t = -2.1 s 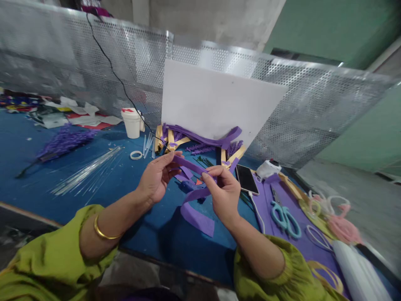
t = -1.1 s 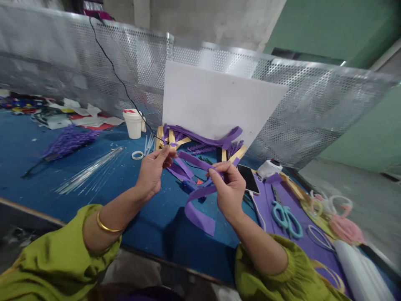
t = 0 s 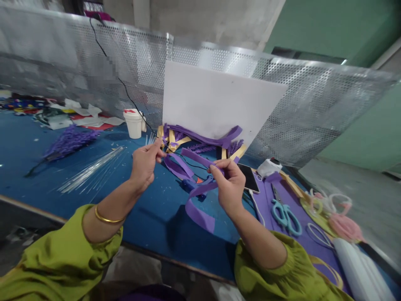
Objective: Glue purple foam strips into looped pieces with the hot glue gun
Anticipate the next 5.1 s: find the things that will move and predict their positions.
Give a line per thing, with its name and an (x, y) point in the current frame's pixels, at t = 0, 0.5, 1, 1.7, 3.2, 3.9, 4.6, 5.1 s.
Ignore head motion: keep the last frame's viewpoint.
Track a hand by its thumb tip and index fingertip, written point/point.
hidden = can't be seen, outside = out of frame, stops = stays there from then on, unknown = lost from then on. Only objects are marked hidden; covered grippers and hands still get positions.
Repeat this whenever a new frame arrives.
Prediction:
purple foam strip: (204, 188) (200, 189) (197, 190) (194, 191) (173, 213) (156, 206) (159, 207) (155, 202)
blue hot glue gun: (193, 183) (193, 183) (193, 183) (193, 183) (193, 183) (195, 187) (215, 161) (208, 167)
left hand: (163, 138)/(162, 153) (182, 152)/(178, 156) (182, 152)/(180, 155) (193, 166)/(192, 165) (167, 144)/(165, 145) (167, 145)/(168, 145) (173, 151)/(173, 153) unknown
right hand: (211, 165)/(215, 171) (204, 170)/(208, 177) (201, 173)/(204, 179) (198, 175)/(200, 181) (176, 226)/(161, 213) (205, 187)/(196, 183) (206, 168)/(202, 169) (200, 174)/(198, 176)

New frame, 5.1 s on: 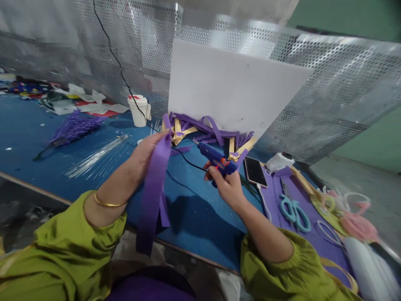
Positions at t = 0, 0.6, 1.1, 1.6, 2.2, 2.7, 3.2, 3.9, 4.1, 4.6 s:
purple foam strip: (161, 192) (156, 187) (160, 188) (160, 189) (158, 189) (159, 189) (157, 190) (155, 189) stops
blue hot glue gun: (217, 159) (210, 168) (207, 169) (206, 169) (204, 169) (206, 169) (203, 172) (201, 174) stops
right hand: (208, 166)/(205, 168) (201, 178)/(201, 179) (199, 177)/(201, 180) (199, 177)/(204, 181) (198, 178)/(206, 184) (198, 177)/(207, 183) (197, 178)/(206, 185) (195, 180)/(205, 187) stops

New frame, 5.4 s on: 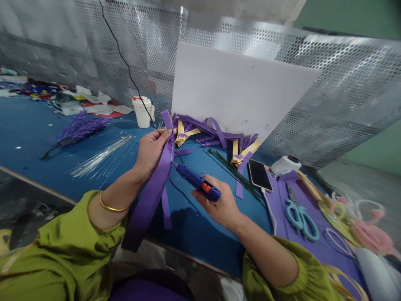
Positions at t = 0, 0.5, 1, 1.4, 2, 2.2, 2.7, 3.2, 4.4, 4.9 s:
purple foam strip: (154, 187) (152, 187) (150, 184) (152, 184) (153, 183) (157, 185) (165, 190) (221, 183) (226, 168) (222, 170)
blue hot glue gun: (199, 182) (197, 183) (199, 178) (205, 174) (195, 175) (199, 180) (208, 179) stops
left hand: (176, 130)/(173, 133) (175, 128)/(171, 133) (172, 127)/(169, 131) (172, 127)/(169, 132) (175, 130)/(171, 134) (179, 134)/(176, 138) (186, 138)/(185, 139) (189, 143)/(185, 144) (212, 189)/(211, 183) (207, 175)/(207, 172)
right hand: (191, 189)/(206, 196) (190, 190)/(204, 196) (194, 184)/(203, 189) (201, 185)/(200, 175) (207, 184)/(195, 171) (212, 181)/(198, 175) (182, 191)/(177, 172) (203, 167)/(215, 150) (220, 166)/(221, 157) (216, 173)/(221, 158)

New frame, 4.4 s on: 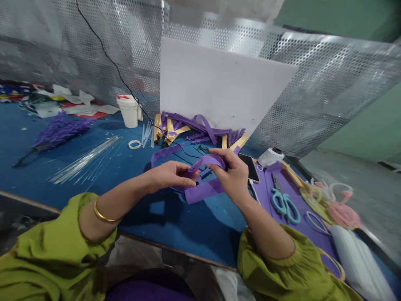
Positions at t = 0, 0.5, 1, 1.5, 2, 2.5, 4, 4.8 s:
purple foam strip: (213, 162) (209, 164) (210, 165) (211, 166) (209, 166) (206, 169) (209, 174) (187, 219)
left hand: (200, 184)/(200, 179) (195, 170)/(196, 168) (196, 170)/(196, 168) (193, 167)/(191, 172) (193, 169)/(191, 167) (193, 172)/(194, 167) (182, 164)/(180, 170) (149, 141)/(141, 138)
right hand: (207, 161)/(208, 152) (204, 168)/(209, 153) (206, 163)/(208, 156) (207, 161)/(208, 165) (207, 162)/(206, 167) (203, 165)/(202, 168) (213, 177)/(206, 172) (190, 208)/(188, 205)

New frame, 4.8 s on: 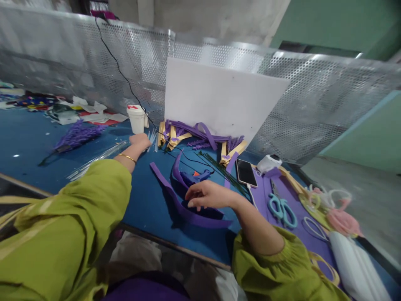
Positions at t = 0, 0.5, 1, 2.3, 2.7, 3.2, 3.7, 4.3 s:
purple foam strip: (182, 184) (182, 184) (182, 184) (182, 184) (195, 193) (187, 197) (188, 195) (189, 192)
blue hot glue gun: (195, 177) (195, 177) (195, 177) (195, 177) (195, 177) (195, 177) (199, 167) (197, 150)
translucent glue stick: hidden hidden hidden (194, 167) (197, 174) (199, 175) (208, 168) (208, 170)
right hand: (187, 206)/(186, 203) (185, 202)/(184, 198) (188, 190)/(187, 189) (203, 170)/(200, 169) (208, 179)/(201, 174) (211, 178)/(205, 174) (214, 174)/(210, 168) (195, 172)/(194, 170)

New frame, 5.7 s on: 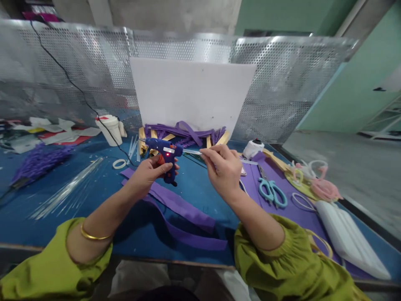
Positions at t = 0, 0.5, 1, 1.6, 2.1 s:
blue hot glue gun: (165, 152) (166, 154) (171, 157) (164, 155) (174, 161)
translucent glue stick: (216, 156) (215, 158) (217, 163) (210, 153) (207, 174)
left hand: (175, 163)/(175, 162) (179, 165)/(177, 164) (183, 170)/(181, 168) (179, 163)/(177, 161) (181, 166)/(174, 171)
right hand: (204, 153)/(200, 152) (204, 155)/(199, 155) (201, 158)/(196, 159) (190, 167)/(189, 161) (172, 190)/(175, 187)

